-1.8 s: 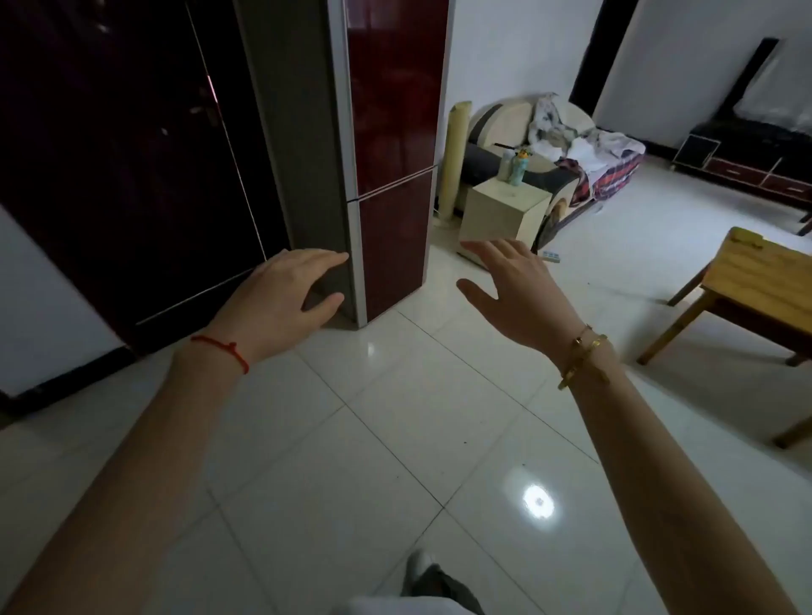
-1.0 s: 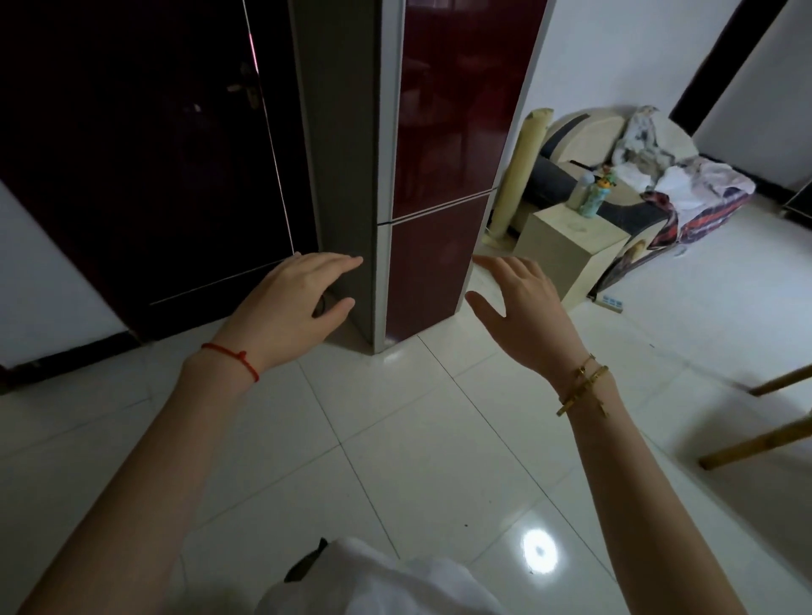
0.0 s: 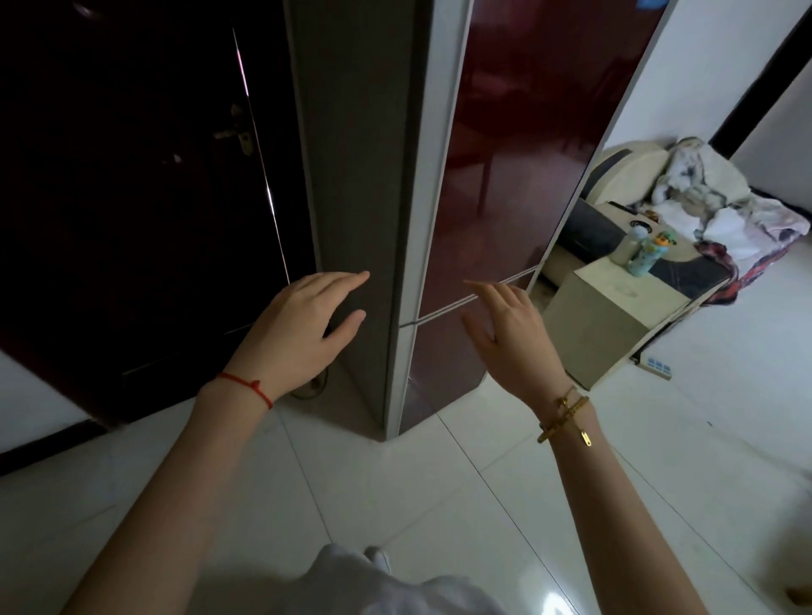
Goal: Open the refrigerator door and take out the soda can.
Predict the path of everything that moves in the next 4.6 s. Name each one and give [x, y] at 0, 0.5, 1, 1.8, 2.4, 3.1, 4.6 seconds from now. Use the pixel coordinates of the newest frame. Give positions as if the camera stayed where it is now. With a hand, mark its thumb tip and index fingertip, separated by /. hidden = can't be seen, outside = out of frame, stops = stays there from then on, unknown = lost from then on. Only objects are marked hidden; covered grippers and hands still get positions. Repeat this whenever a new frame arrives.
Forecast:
dark red upper refrigerator door: [527, 146] [527, 146] [527, 146] [527, 146] [534, 131] [542, 139] [658, 179]
left hand: [361, 310]/[365, 268] [365, 258]/[370, 223] [398, 229]/[388, 185] [425, 209]/[405, 173] [410, 214]/[404, 177] [442, 238]/[457, 200] [660, 290]/[711, 242]
right hand: [465, 311]/[467, 282] [444, 263]/[453, 241] [438, 225]/[447, 200] [444, 198]/[459, 158] [434, 193]/[449, 149] [459, 211]/[487, 174] [725, 286]/[807, 245]

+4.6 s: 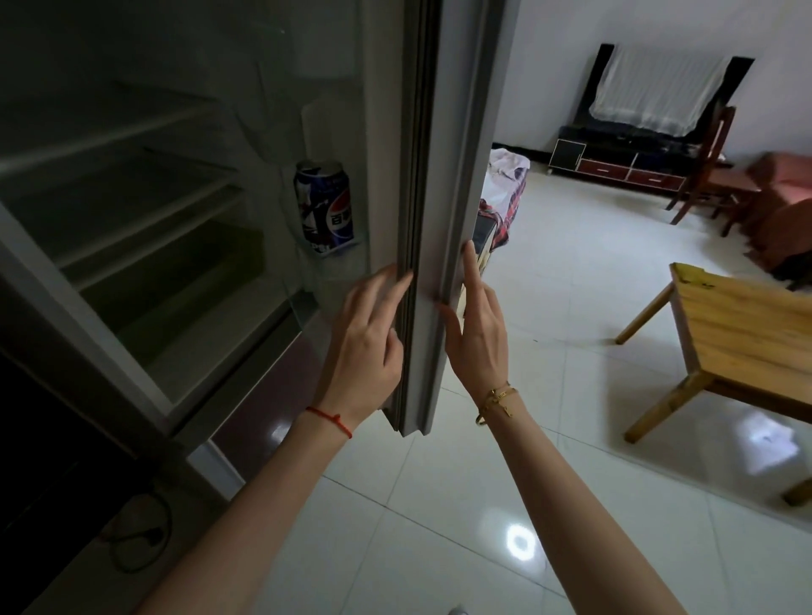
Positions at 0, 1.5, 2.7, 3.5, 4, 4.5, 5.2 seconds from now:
dark red upper refrigerator door: [374, 190] [439, 136] [424, 101] [411, 96] [419, 96] [417, 95] [430, 93]
blue Pepsi can: [325, 208] [325, 208] [325, 208] [325, 208] [475, 112] [476, 106] [514, 89]
left hand: [391, 331]/[404, 272] [511, 222]/[523, 184] [521, 165]/[521, 143] [507, 133]/[504, 121] [488, 113]/[454, 101] [488, 108]/[466, 101] [524, 91]/[509, 77]
right hand: [444, 299]/[476, 247] [553, 198]/[575, 153] [522, 131]/[521, 115] [500, 116]/[494, 104] [503, 115]/[498, 102] [505, 113]/[500, 101] [517, 113]/[505, 104]

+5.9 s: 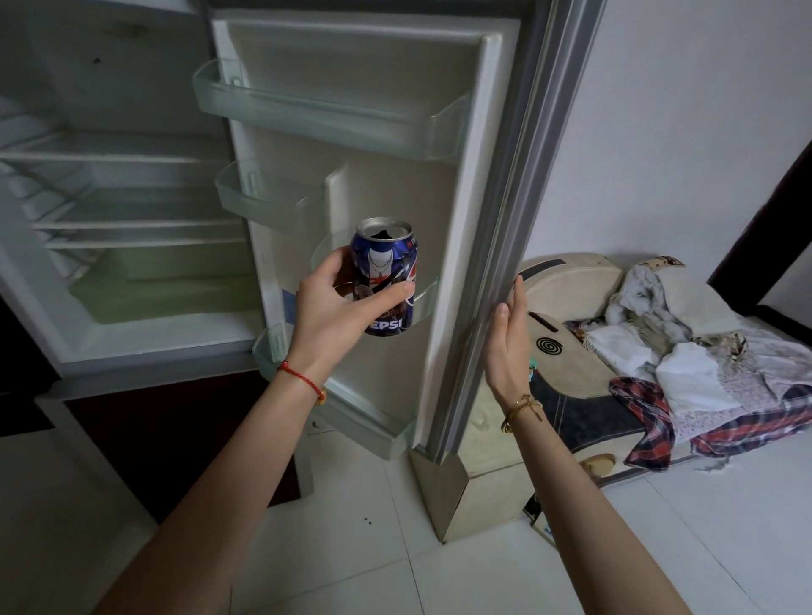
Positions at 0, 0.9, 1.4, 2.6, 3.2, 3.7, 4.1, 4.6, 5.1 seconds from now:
dark red upper refrigerator door: [374, 216] [211, 285] outside hidden outside outside outside outside outside
blue Pepsi can: [384, 276] [262, 366] [142, 417] outside outside outside outside outside outside
left hand: [409, 288]/[386, 254] [244, 411]/[224, 343] [113, 478]/[74, 404] outside outside outside outside outside outside
right hand: [502, 302]/[521, 278] [397, 390]/[430, 345] [284, 415]/[314, 362] outside outside outside outside outside outside

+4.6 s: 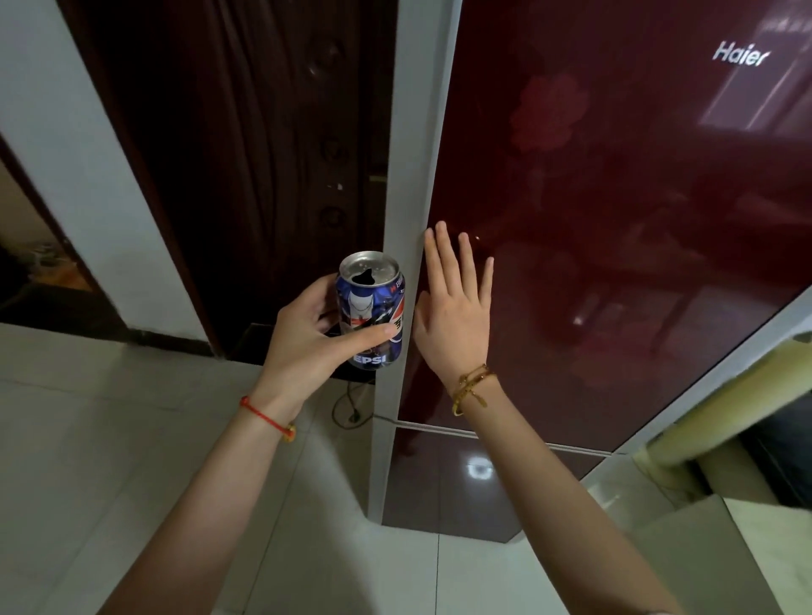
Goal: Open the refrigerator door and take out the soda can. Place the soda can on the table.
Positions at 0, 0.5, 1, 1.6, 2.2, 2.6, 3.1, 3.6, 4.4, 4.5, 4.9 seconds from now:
dark red upper refrigerator door: [596, 216] [532, 263] [532, 263] [532, 263] [532, 263] hidden hidden hidden hidden hidden hidden
blue Pepsi can: [370, 309] [385, 316] [438, 384] outside hidden hidden hidden hidden hidden hidden hidden
left hand: [397, 333]/[374, 278] [404, 347]/[387, 283] [447, 427]/[443, 350] outside/[673, 597] unknown
right hand: [431, 298]/[437, 233] [454, 321]/[465, 287] [482, 433]/[443, 426] outside unknown

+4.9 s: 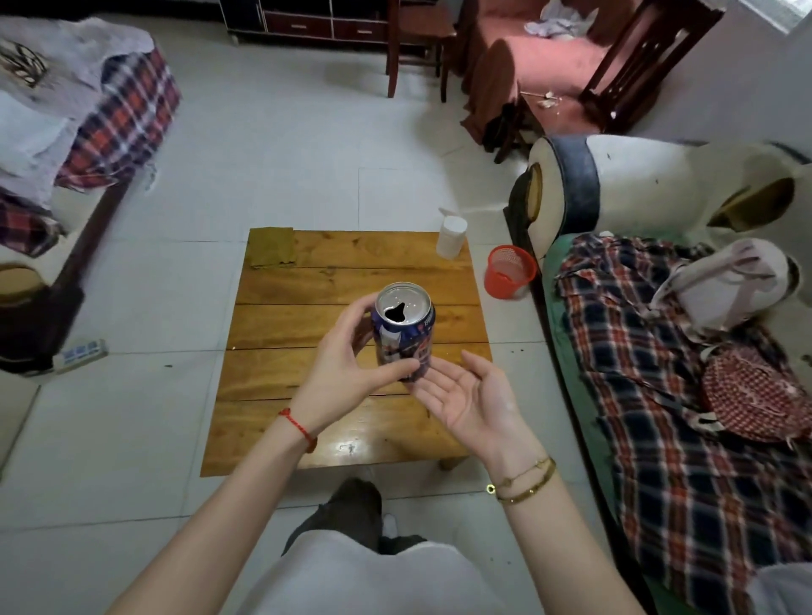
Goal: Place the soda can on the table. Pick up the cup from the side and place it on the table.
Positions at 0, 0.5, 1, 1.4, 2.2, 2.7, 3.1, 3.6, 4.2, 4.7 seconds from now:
blue Pepsi can: [403, 330] [410, 290] [413, 311] [407, 344] [402, 362] stops
left hand: [417, 365]/[393, 296] [415, 316]/[407, 266] [418, 330]/[412, 290] [412, 358]/[405, 330] [407, 375]/[402, 346] [393, 377]/[381, 347] [373, 360]/[367, 334] [319, 406]/[304, 372] [79, 564]/[53, 528] outside
right hand: [453, 355]/[417, 363] [443, 301]/[415, 319] [440, 315]/[415, 330] [434, 345]/[414, 354] [431, 360]/[411, 371] [427, 359]/[431, 357] [416, 350]/[418, 330] [373, 367]/[370, 339] [184, 457]/[173, 420] outside

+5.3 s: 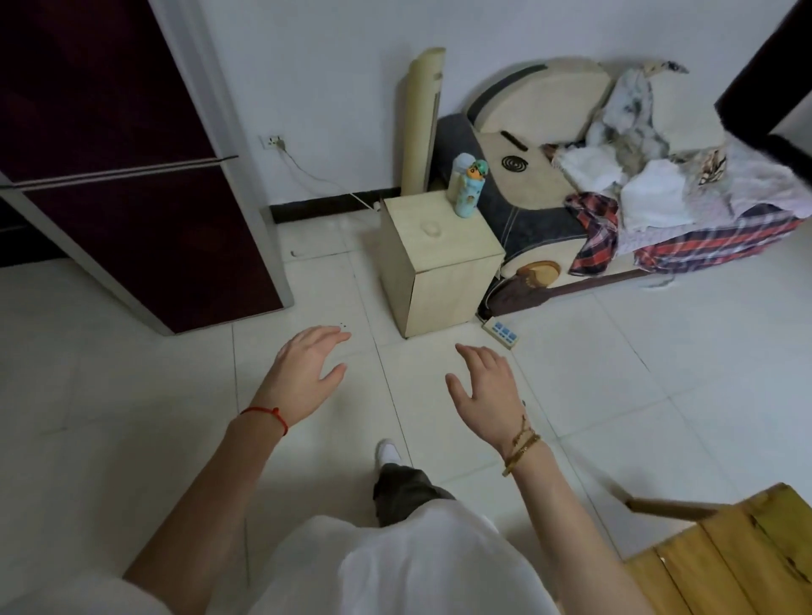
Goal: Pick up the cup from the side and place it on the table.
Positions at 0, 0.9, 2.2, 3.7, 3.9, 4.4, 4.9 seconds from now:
clear plastic cup: [431, 227] [431, 227] [431, 227] [440, 203] [441, 188] [429, 177] [433, 205]
left hand: [341, 363]/[347, 334] [322, 156]/[332, 142] [410, 158]/[420, 154] [434, 193]/[445, 184] [434, 175]/[446, 168] [417, 159]/[436, 151] [416, 178]/[443, 179]
right hand: [450, 373]/[460, 345] [393, 176]/[405, 167] [454, 176]/[455, 182] [443, 199]/[441, 205] [444, 186]/[439, 191] [427, 178]/[423, 181] [424, 209]/[424, 210]

